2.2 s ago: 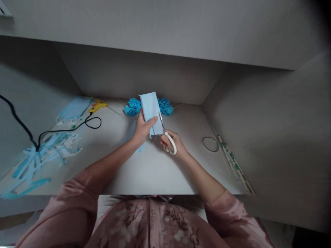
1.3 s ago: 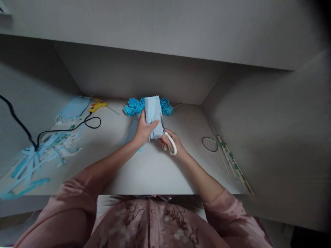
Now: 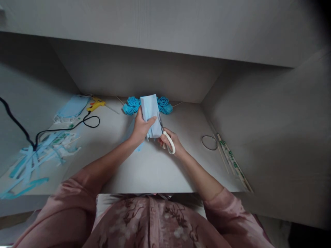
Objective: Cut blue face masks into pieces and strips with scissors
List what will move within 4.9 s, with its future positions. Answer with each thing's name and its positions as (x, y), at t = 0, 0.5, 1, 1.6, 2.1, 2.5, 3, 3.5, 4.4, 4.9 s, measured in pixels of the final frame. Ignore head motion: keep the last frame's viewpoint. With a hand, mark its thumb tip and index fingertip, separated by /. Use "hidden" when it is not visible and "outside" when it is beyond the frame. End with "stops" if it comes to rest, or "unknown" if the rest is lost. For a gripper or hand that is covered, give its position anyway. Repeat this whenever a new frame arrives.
light blue face mask: (151, 115) (154, 118) (153, 118) (151, 117) (154, 121) (154, 121) (154, 121) (155, 126) stops

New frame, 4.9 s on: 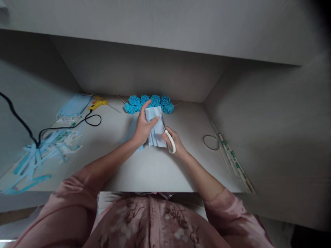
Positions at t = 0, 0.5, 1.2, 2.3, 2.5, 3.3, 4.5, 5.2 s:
light blue face mask: (156, 126) (156, 126) (156, 127) (156, 128) (156, 129) (157, 130) (157, 132) (157, 134)
left hand: (158, 117)/(151, 100) (158, 118)/(152, 101) (158, 118)/(152, 102) (160, 119)/(154, 103) (160, 120)/(155, 104) (161, 121)/(155, 104) (160, 119)/(154, 102) (162, 120)/(157, 104)

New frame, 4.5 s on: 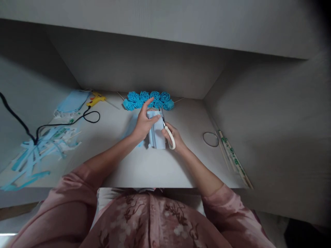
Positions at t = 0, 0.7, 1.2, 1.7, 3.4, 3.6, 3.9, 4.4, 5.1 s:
light blue face mask: (156, 129) (157, 130) (156, 131) (161, 124) (152, 127) (153, 130) (152, 129) (153, 131) (146, 127)
white-handled scissors: (166, 128) (166, 128) (167, 128) (178, 123) (168, 128) (170, 127) (169, 128) (169, 128) (164, 131)
left hand: (160, 115)/(154, 98) (162, 116)/(156, 100) (161, 117)/(157, 101) (163, 121)/(157, 105) (152, 130)/(151, 123) (153, 133)/(152, 123) (152, 129)/(153, 123) (152, 131)/(153, 128) (148, 126)/(144, 118)
right hand: (161, 130)/(158, 128) (161, 130)/(158, 126) (161, 130)/(162, 132) (173, 118)/(172, 128) (159, 130)/(159, 125) (161, 128)/(161, 125) (160, 130)/(161, 126) (160, 131)/(160, 127) (161, 127)/(155, 128)

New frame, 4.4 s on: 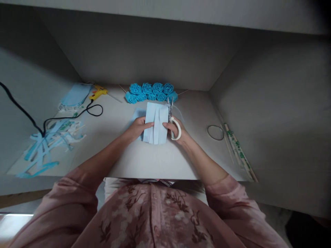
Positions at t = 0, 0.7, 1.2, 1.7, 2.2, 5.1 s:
light blue face mask: (156, 123) (149, 120) (154, 119) (163, 113) (158, 112) (129, 104)
white-handled scissors: (172, 121) (168, 124) (191, 107) (192, 110) (184, 115) (164, 125)
thin blue mask strip: (178, 111) (178, 111) (181, 115) (182, 127) (175, 129) hidden
left hand: (155, 123)/(156, 121) (151, 118)/(147, 111) (156, 122)/(154, 117) (155, 112)/(159, 102) (172, 116)/(168, 115) (144, 105)/(144, 114)
right hand: (163, 123)/(163, 119) (164, 119)/(158, 121) (178, 113)/(186, 101) (180, 111)/(184, 104) (174, 114)/(176, 110) (160, 123)/(155, 123)

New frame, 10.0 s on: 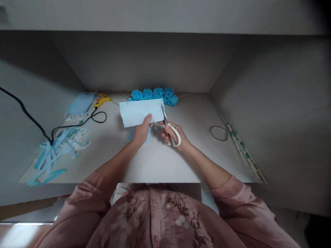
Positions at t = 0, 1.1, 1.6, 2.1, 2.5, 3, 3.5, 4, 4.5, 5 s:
light blue face mask: (142, 112) (145, 113) (144, 114) (144, 114) (147, 117) (148, 116) (148, 116) stops
right hand: (164, 125)/(159, 125) (166, 123)/(165, 130) (165, 124)/(164, 130) (166, 124)/(164, 128) (167, 123)/(164, 127) (167, 122)/(166, 128) (166, 123)/(166, 128) (164, 125)/(166, 129) (163, 126)/(163, 129) (165, 125)/(163, 127)

